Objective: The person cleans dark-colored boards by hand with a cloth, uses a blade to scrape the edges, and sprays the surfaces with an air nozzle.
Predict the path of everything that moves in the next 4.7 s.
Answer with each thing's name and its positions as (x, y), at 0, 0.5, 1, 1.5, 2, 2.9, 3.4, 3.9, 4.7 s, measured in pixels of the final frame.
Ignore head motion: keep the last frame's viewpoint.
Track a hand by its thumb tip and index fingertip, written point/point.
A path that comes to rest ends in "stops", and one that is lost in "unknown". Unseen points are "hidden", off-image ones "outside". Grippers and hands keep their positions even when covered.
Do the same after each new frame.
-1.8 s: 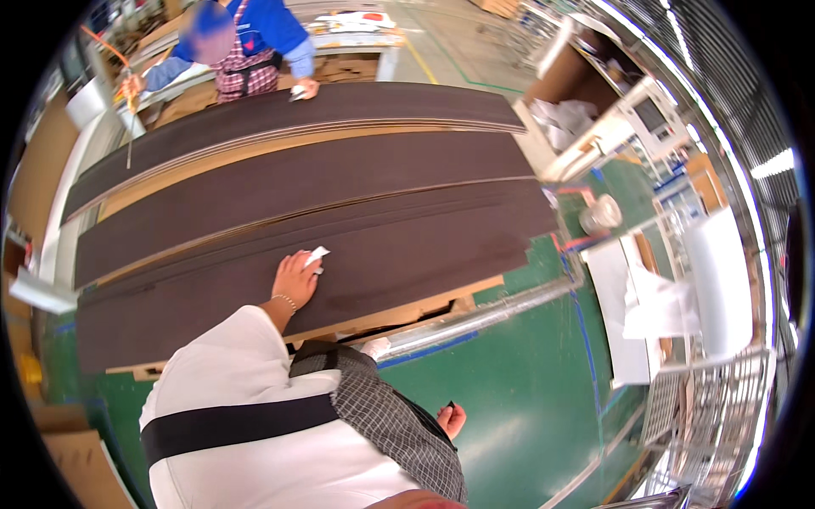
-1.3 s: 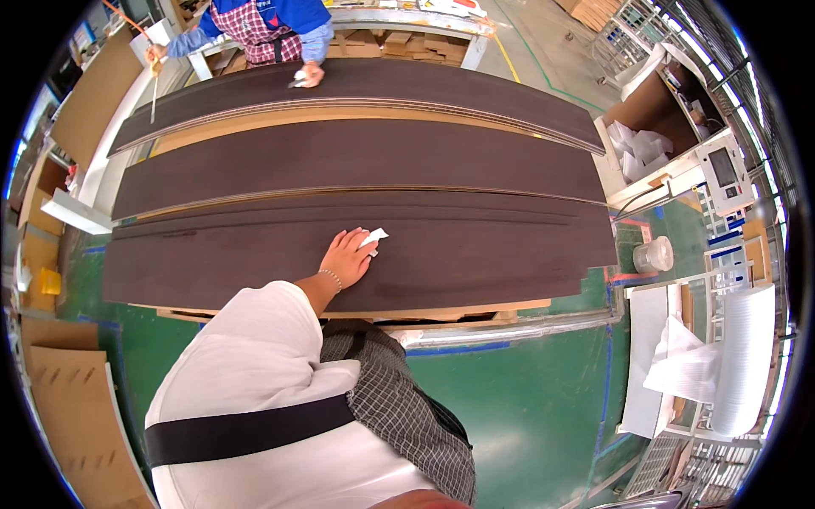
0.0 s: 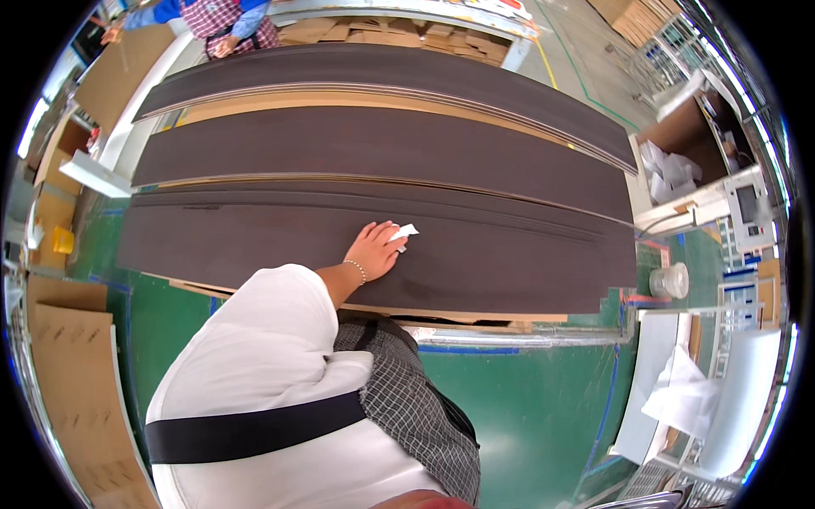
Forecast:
white cloth: (404, 233) (403, 233) (410, 233) (403, 233) (400, 231) (594, 286) hidden hidden hidden
dark scraper blade: hidden hidden hidden (436, 426) (435, 432) (497, 366) (531, 323) (541, 323) (533, 325)
left hand: (395, 254)/(404, 239) (394, 254)/(404, 240) (396, 253)/(406, 240) (392, 251)/(402, 238) (388, 250)/(399, 235) (584, 298)/(594, 292) (584, 298)/(589, 293) (587, 298)/(591, 294) (585, 304)/(589, 300)
right hand: (441, 412)/(444, 411) (437, 418)/(440, 417) (435, 423)/(438, 424) (434, 426)/(437, 427) (436, 431)/(437, 431) (498, 370)/(498, 369) (530, 331)/(531, 330) (539, 328)/(542, 327) (532, 329)/(535, 327)

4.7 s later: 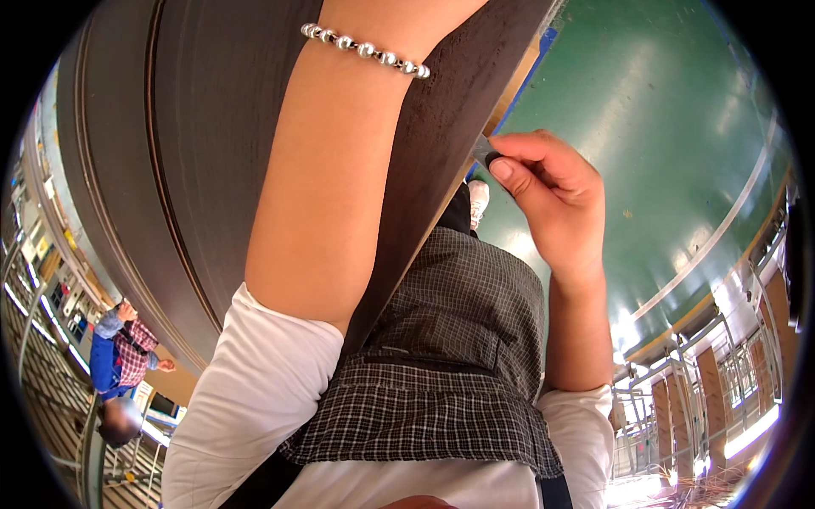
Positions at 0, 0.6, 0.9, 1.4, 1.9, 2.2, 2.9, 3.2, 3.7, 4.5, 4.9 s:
white cloth: hidden hidden hidden hidden hidden hidden (249, 289) (320, 340) (379, 374) (325, 400) (294, 404)
dark scraper blade: (485, 151) (501, 122) (477, 161) (452, 227) (490, 158) (449, 224) (561, 269) (604, 294) (449, 248) (283, 394) (274, 401)
left hand: outside outside outside outside outside outside (244, 300)/(247, 290) (317, 372)/(320, 367) (368, 367)/(370, 366) (310, 398)/(314, 392) (283, 403)/(284, 397)
right hand: (495, 166)/(495, 148) (506, 134)/(511, 125) (485, 169)/(489, 160) (471, 221)/(472, 217) (503, 168)/(506, 158) (465, 226)/(462, 219) (568, 274)/(567, 270) (604, 299)/(605, 291) (452, 253)/(449, 243) (280, 394)/(279, 393) (272, 402)/(271, 401)

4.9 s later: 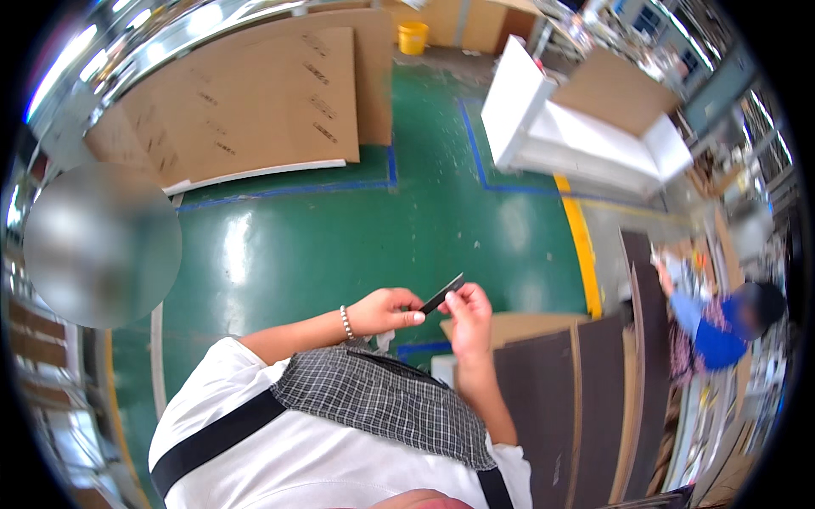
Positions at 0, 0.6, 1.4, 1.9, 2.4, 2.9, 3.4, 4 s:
white cloth: (383, 340) (382, 123) hidden hidden hidden outside outside (273, 56)
dark scraper blade: (441, 295) (408, 98) hidden hidden hidden hidden hidden hidden
yellow air gun with orange hose: hidden outside outside outside outside outside (328, 8) (414, 125)
left hand: (416, 326)/(415, 318) (400, 106)/(396, 105) outside unknown
right hand: (445, 301)/(450, 301) (439, 130)/(439, 127) (413, 78)/(410, 76) (369, 97)/(369, 95) (367, 152)/(364, 152) (371, 112)/(370, 109) (353, 71)/(356, 71) (293, 87)/(332, 63)

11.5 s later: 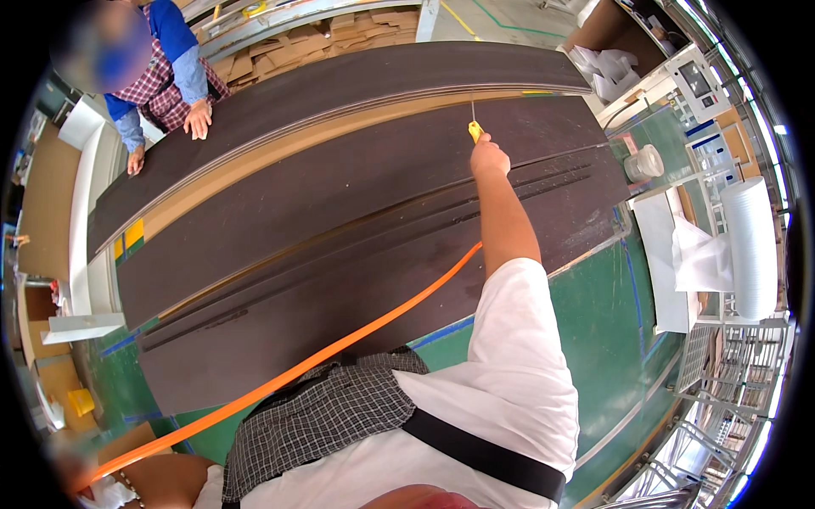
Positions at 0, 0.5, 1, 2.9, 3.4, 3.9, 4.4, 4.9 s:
white cloth: hidden hidden (103, 446) hidden outside outside outside outside
yellow air gun with orange hose: (476, 132) (545, 135) (459, 224) (489, 336) (528, 310) (607, 255) (576, 395) (482, 468)
right hand: (482, 150)/(489, 141) (546, 149)/(552, 147) (489, 251)/(488, 222) (499, 371)/(505, 346) (533, 340)/(542, 315) (599, 273)/(607, 262) (565, 410)/(583, 397) (468, 481)/(487, 471)

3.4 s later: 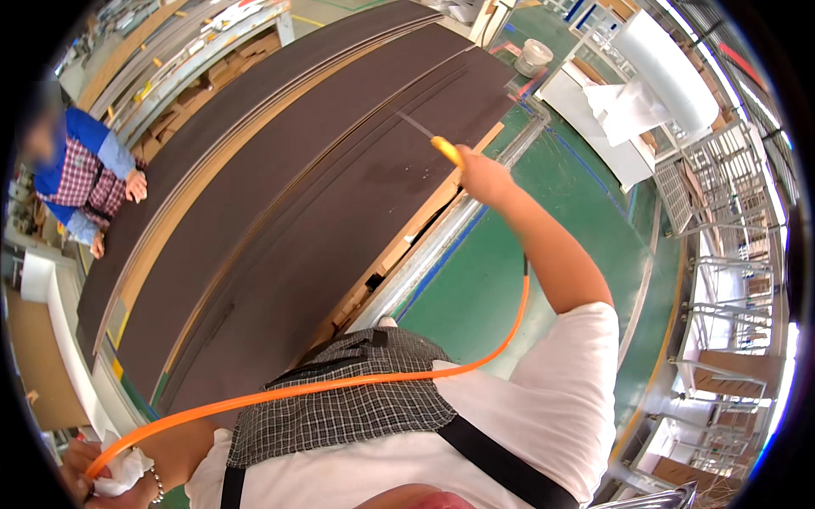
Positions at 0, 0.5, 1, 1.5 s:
white cloth: (124, 467) (172, 497) outside outside
yellow air gun with orange hose: (448, 151) (500, 99) (552, 214) (513, 325)
right hand: (468, 171)/(464, 151) (503, 114)/(505, 104) (553, 233)/(560, 214) (509, 348)/(520, 326)

